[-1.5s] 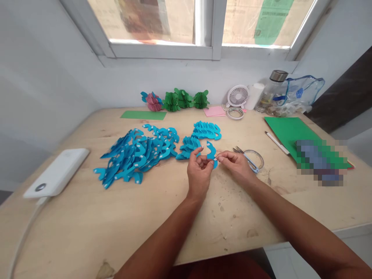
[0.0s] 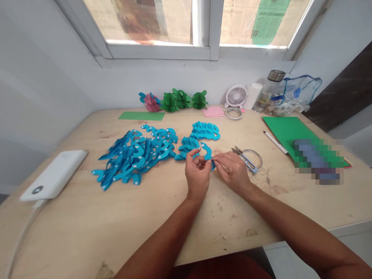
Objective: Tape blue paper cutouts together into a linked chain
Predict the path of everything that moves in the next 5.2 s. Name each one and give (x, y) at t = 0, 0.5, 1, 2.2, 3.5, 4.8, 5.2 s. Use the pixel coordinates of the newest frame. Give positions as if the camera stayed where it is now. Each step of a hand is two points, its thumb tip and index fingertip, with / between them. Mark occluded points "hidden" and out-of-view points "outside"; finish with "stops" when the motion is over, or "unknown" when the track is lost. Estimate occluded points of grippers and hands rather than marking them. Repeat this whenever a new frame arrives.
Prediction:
blue curved paper cutout: (209, 154) (209, 155) (213, 155) (222, 164) (216, 151) stops
left hand: (212, 160)/(201, 150) (214, 160)/(202, 150) (216, 162)/(205, 150) (226, 169)/(223, 158) (216, 161)/(216, 161) stops
right hand: (216, 163)/(210, 162) (218, 161)/(213, 161) (218, 160)/(217, 164) (225, 155)/(221, 157) (221, 154)/(217, 156) (219, 156)/(214, 157) (218, 157)/(214, 157)

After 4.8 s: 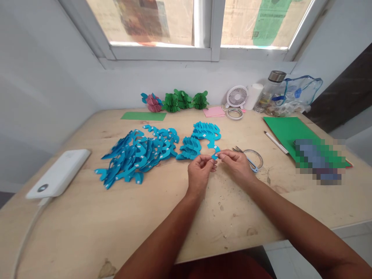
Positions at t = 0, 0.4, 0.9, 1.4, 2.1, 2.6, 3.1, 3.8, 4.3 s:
blue curved paper cutout: (215, 150) (215, 150) (212, 151) (211, 151) (210, 151) (210, 151) (210, 150) (215, 153) (220, 158)
left hand: (215, 160)/(212, 159) (215, 160)/(214, 159) (215, 159)/(213, 157) (214, 158)/(214, 157) (211, 157)/(212, 156) (213, 158)/(213, 159) (214, 158)/(214, 156) (214, 160)/(215, 161) (219, 163)/(219, 166)

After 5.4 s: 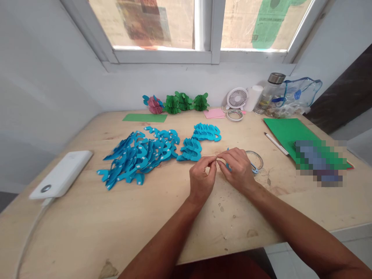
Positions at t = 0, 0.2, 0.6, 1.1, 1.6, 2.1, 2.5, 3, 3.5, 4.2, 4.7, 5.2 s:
blue curved paper cutout: (227, 164) (228, 165) (233, 166) (233, 166) (237, 163) (236, 163) (235, 163) (224, 167) (224, 165) (223, 156) (226, 153) (216, 148)
left hand: (215, 163)/(219, 160) (216, 164)/(221, 161) (217, 165)/(222, 162) (217, 165)/(221, 162) (217, 166)/(221, 164) (218, 170)/(223, 165) (219, 172)/(225, 166) (218, 171)/(223, 168) (218, 174)/(222, 165) (220, 165)/(218, 158) (220, 166)/(222, 168) (212, 160)/(215, 161)
right hand: (220, 161)/(217, 160) (222, 160)/(219, 160) (222, 160)/(220, 161) (223, 160)/(221, 162) (239, 147)/(236, 148) (239, 158)/(226, 149) (235, 161)/(224, 148) (234, 160)/(223, 145) (230, 161)/(221, 145) (225, 157)/(228, 139) (228, 155)/(231, 137) (226, 155)/(221, 152)

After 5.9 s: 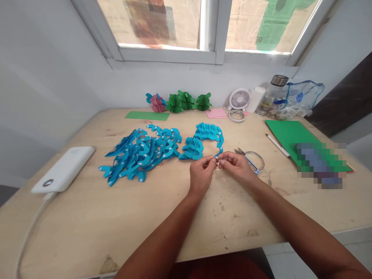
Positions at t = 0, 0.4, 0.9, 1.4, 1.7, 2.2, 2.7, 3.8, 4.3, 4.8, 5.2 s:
blue curved paper cutout: (220, 146) (223, 146) (223, 148) (223, 149) (219, 148) (218, 148) (212, 145) (217, 146) (228, 154) (230, 158) (225, 158)
left hand: (216, 160)/(220, 158) (218, 162)/(223, 160) (217, 162)/(221, 165) (213, 163)/(218, 164) (214, 161)/(217, 161) (213, 160)/(215, 160) (208, 156)/(209, 157) (212, 158)/(211, 159) (224, 165)/(224, 168) (224, 164)/(224, 163) (227, 166)/(220, 152)
right hand: (220, 161)/(217, 161) (220, 161)/(218, 163) (219, 161)/(218, 164) (220, 161)/(216, 164) (224, 154)/(222, 159) (225, 154)/(223, 158) (223, 195)/(215, 189) (230, 156)/(230, 170) (230, 156)/(223, 158) (232, 157)/(226, 157) (224, 161)/(221, 164)

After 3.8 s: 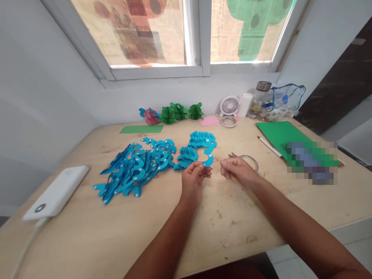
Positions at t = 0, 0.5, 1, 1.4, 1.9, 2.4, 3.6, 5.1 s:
blue curved paper cutout: (209, 153) (220, 160) (222, 163) (218, 165) (216, 166) (213, 168) (214, 175) (213, 176)
small thread snips: (235, 157) (235, 157) (235, 157) (235, 157) (235, 157) hidden (254, 145) (240, 151)
thin roll of white tape: (248, 164) (248, 164) (248, 164) (248, 164) (248, 164) (248, 164) (248, 164) (232, 162)
left hand: (204, 165)/(204, 166) (217, 172)/(217, 174) (216, 170)/(217, 169) (219, 172)/(213, 158) (213, 169)/(209, 159) (213, 169)/(212, 161) (215, 171)/(208, 159) (214, 175)/(219, 159)
right hand: (221, 162)/(223, 176) (222, 162)/(216, 165) (223, 163)/(218, 163) (216, 167)/(215, 170) (217, 172)/(209, 164) (222, 166)/(213, 162) (254, 149)/(250, 148) (239, 156)/(236, 151)

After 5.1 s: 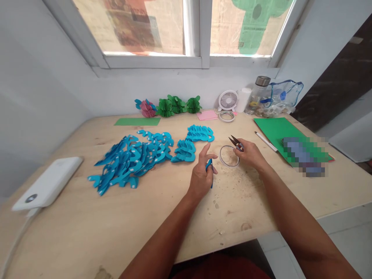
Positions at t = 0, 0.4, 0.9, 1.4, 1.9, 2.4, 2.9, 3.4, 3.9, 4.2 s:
small thread snips: (237, 144) (236, 144) (235, 145) (233, 146) (230, 147) (233, 144) (227, 150) (234, 148) (234, 145) (236, 141)
thin roll of white tape: (230, 156) (228, 157) (227, 157) (225, 158) (221, 160) (212, 155) (211, 155) (209, 156) (213, 155) (214, 155)
left hand: (211, 167)/(216, 151) (210, 166)/(215, 156) (213, 168)/(218, 154) (220, 169)/(224, 161) (222, 173)/(221, 174) (215, 163)/(216, 166) (216, 161)/(215, 161) (213, 161)/(213, 150) stops
right hand: (236, 150)/(233, 145) (235, 151)/(232, 145) (233, 151)/(230, 146) (232, 152)/(229, 147) (228, 153)/(226, 149) (226, 148)/(224, 145) (220, 156)/(221, 158) (224, 153)/(225, 155) (227, 146)/(225, 150) (229, 142)/(226, 144)

